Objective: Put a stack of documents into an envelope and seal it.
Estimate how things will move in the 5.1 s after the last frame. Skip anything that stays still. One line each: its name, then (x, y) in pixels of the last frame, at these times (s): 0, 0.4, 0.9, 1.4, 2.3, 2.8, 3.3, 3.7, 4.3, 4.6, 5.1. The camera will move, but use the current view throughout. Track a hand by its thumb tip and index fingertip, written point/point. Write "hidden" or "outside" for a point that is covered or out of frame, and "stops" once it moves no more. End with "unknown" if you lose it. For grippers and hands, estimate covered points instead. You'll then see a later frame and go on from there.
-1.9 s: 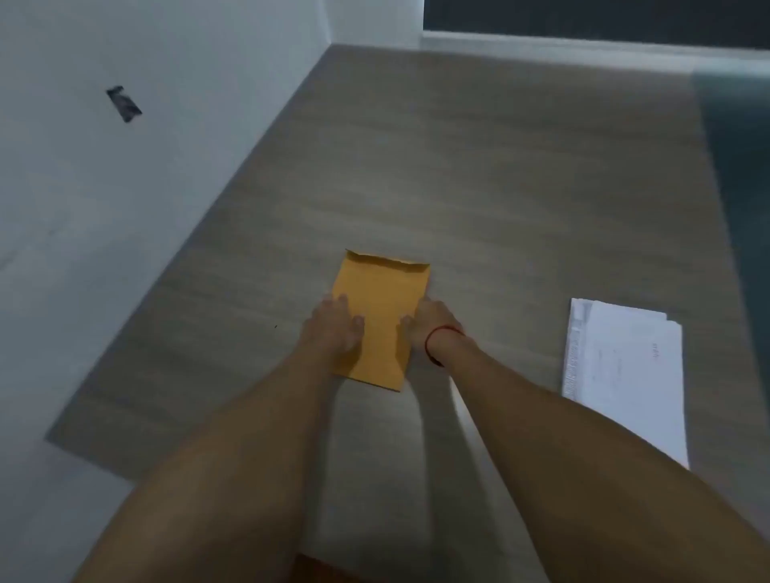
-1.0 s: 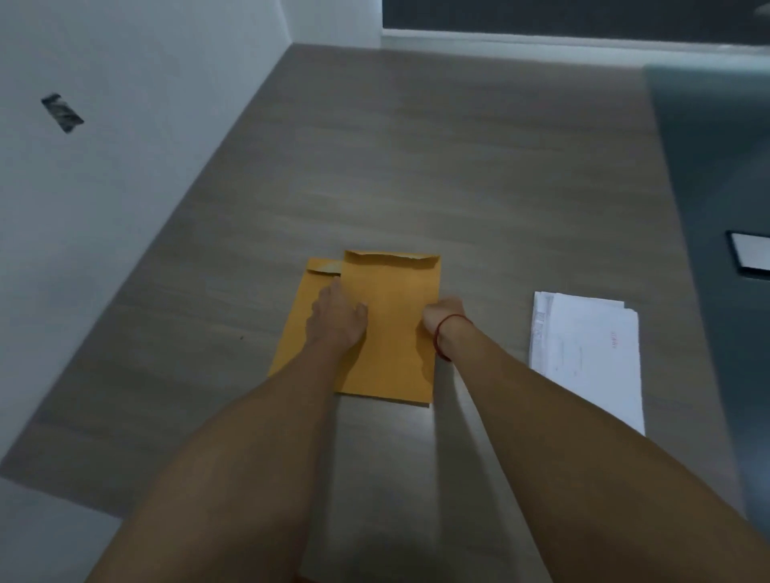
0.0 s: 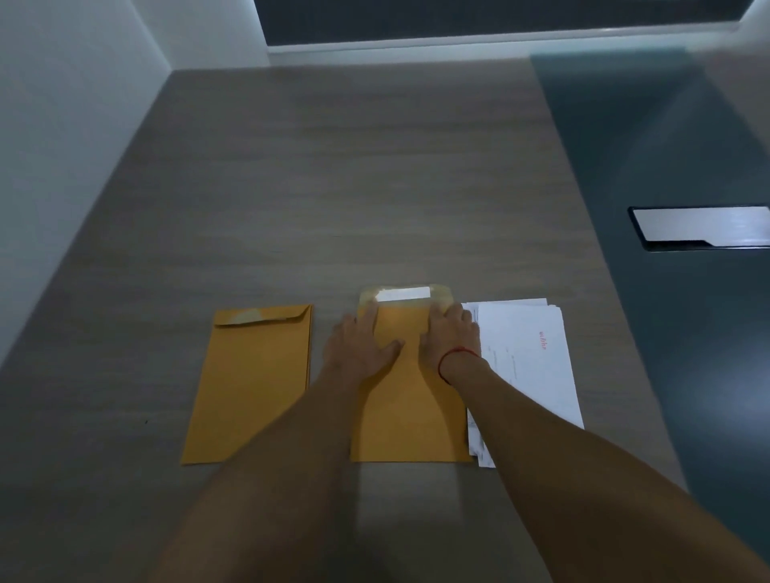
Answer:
yellow manila envelope: (409, 379) (426, 367) (445, 378) (445, 378) (445, 378) (445, 378) (424, 334) (420, 336) (420, 333) (422, 331) (427, 325)
stack of white documents with small red writing: (527, 361) (527, 361) (527, 361) (527, 389) (500, 319) (432, 274) (428, 218) (422, 227) (421, 235) (409, 248) (412, 245)
left hand: (401, 340)/(373, 300) (413, 318)/(382, 288) (490, 347)/(461, 350) (521, 384)/(473, 357) (469, 300)/(455, 291) (402, 256)/(398, 254) (394, 313)/(391, 298) (411, 328)/(398, 292) (393, 298)/(395, 295) (388, 281)/(392, 286) (382, 278)/(393, 284)
right hand: (431, 326)/(438, 303) (439, 315)/(445, 283) (541, 353)/(557, 343) (546, 369)/(557, 367) (541, 318)/(532, 304) (463, 275)/(456, 275) (458, 223)/(461, 216) (450, 234)/(454, 224) (448, 245)/(452, 238) (438, 257)/(438, 250) (430, 244)/(434, 240)

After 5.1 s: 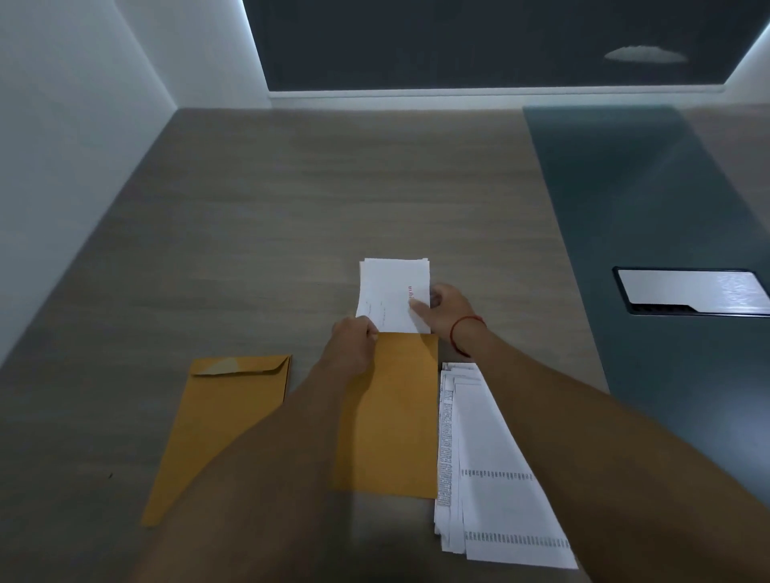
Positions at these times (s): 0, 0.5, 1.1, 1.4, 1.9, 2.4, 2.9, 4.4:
yellow manila envelope: (390, 411) (389, 403) (389, 409) (383, 407) (387, 382) (390, 376) (391, 377) (396, 385)
white adhesive backing strip: (386, 320) (386, 320) (386, 320) (386, 320) (386, 320) (392, 306) (389, 305) (486, 252)
left hand: (362, 333)/(373, 339) (365, 326)/(373, 332) (369, 331)/(374, 338) (373, 328)/(375, 331) (383, 319)/(362, 291) (384, 323)/(359, 292) (387, 329)/(360, 289) (368, 350)/(376, 324)
right hand: (411, 301)/(417, 296) (418, 284)/(411, 281) (398, 344)/(394, 331) (398, 339)/(397, 330) (403, 319)/(416, 304) (404, 305)/(414, 300) (410, 300)/(412, 297) (430, 350)/(408, 324)

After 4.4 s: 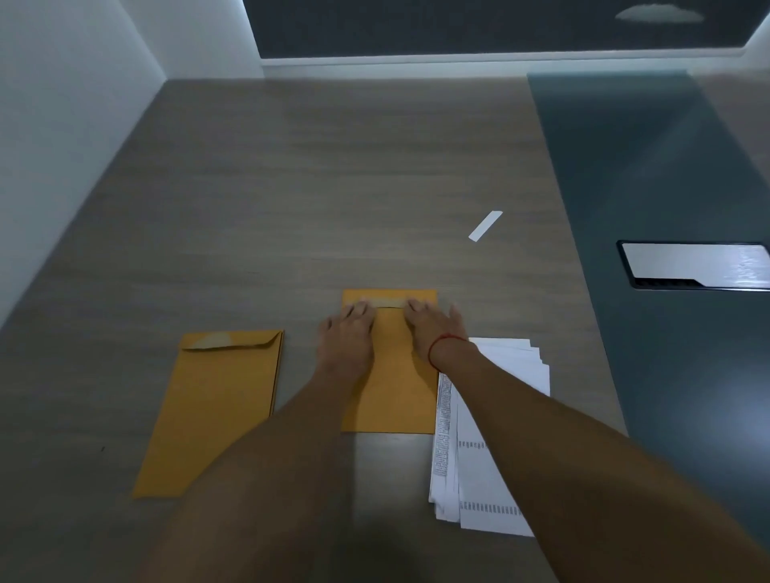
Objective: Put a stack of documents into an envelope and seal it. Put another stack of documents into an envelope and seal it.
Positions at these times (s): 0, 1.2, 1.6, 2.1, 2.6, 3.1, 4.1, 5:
yellow manila envelope: (390, 359) (390, 315) (395, 264) (383, 258) stops
yellow manila envelope: (214, 406) (214, 406) (214, 406) (214, 406) (214, 406) (236, 408) (324, 407) (383, 429)
left hand: (361, 325)/(371, 299) (383, 287)/(376, 262) (387, 235)/(385, 217) (311, 296)/(296, 286) (189, 398)/(162, 386) (205, 417)/(165, 388) (304, 368)/(270, 347) (380, 368)/(355, 320)
right hand: (425, 325)/(404, 300) (401, 329)/(412, 260) (402, 274)/(414, 216) (350, 299)/(359, 270) (254, 405)/(264, 391) (229, 394)/(270, 376) (353, 380)/(356, 371) (414, 369)/(421, 328)

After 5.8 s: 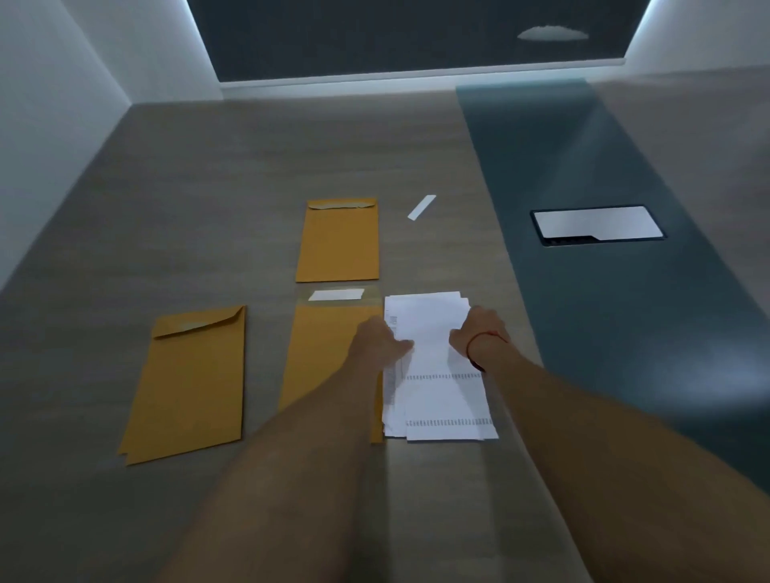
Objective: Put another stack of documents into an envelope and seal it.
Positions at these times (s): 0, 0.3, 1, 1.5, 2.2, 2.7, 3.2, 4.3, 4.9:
yellow manila envelope: (322, 355) (322, 355) (322, 355) (322, 355) (322, 355) (319, 351) (324, 356) (325, 352) (320, 336)
stack of white documents with dashed lines: (436, 365) (440, 370) (449, 360) (420, 326) (350, 234) (359, 219) (357, 213) (344, 232) (332, 234)
left hand: (414, 341)/(388, 345) (433, 370)/(387, 338) (440, 341)/(391, 316) (390, 306)/(377, 294) (309, 291)/(306, 279) (329, 310)/(313, 292) (332, 335)/(324, 311) (317, 312)/(323, 302) (324, 286)/(320, 294)
right hand: (459, 332)/(469, 322) (462, 354)/(470, 351) (472, 342)/(467, 331) (441, 314)/(441, 305) (380, 253)/(385, 247) (382, 245)/(388, 238) (377, 243)/(377, 238) (370, 256)/(374, 250) (363, 257)/(366, 249)

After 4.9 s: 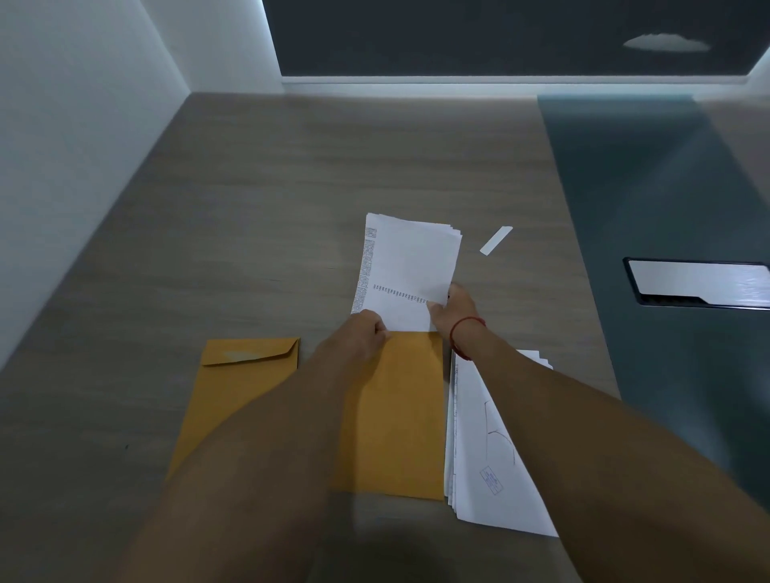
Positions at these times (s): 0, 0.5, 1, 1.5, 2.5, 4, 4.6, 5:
yellow manila envelope: (393, 411) (404, 408) (402, 414) (403, 392) (402, 391) (409, 400) (400, 397) (400, 398)
white adhesive backing strip: (400, 336) (400, 336) (400, 336) (400, 336) (400, 336) (400, 336) (401, 317) (399, 316)
left hand: (387, 330)/(382, 339) (383, 337)/(380, 340) (398, 333)/(389, 339) (395, 313)/(389, 322) (397, 305)/(388, 314) (383, 328)/(379, 332) (388, 337)/(374, 305) (389, 339)/(375, 305)
right hand: (433, 301)/(435, 290) (443, 300)/(439, 287) (441, 305)/(437, 294) (428, 303)/(430, 293) (433, 297)/(432, 281) (423, 326)/(420, 325) (420, 316)/(427, 312) (421, 312)/(422, 310)

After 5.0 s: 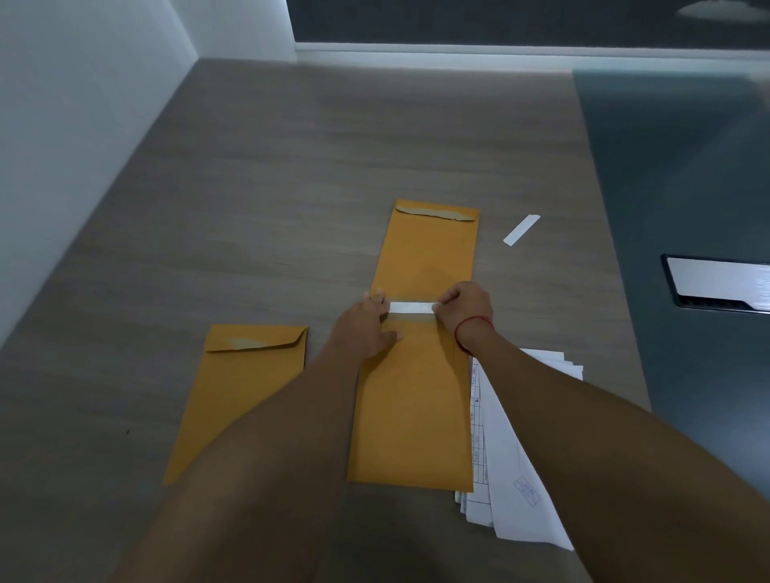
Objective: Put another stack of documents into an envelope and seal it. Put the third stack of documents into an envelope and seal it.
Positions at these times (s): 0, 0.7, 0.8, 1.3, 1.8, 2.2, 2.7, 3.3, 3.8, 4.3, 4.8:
yellow manila envelope: (414, 399) (410, 398) (412, 398) (417, 403) (417, 405) (416, 404) (407, 413) (405, 358) (428, 263) stops
white adhesive backing strip: (413, 308) (493, 256) (501, 264) stops
left hand: (402, 332)/(388, 294) (405, 338)/(388, 293) (405, 338)/(391, 280) (394, 358)/(407, 335) (392, 378)/(402, 333) (406, 364)/(369, 334) (407, 367)/(379, 321) (407, 335)/(386, 325) (411, 242)/(384, 234) (390, 257)/(358, 254) (232, 375)/(198, 363)
right hand: (437, 305)/(438, 302) (509, 269)/(513, 254) (471, 282)/(474, 261) (440, 356)/(426, 337) (430, 372)/(417, 337) (457, 353)/(460, 344) (433, 365)/(451, 328) (430, 310)/(441, 288) (460, 243)/(467, 233) (429, 273)/(434, 256) (290, 379)/(306, 356)

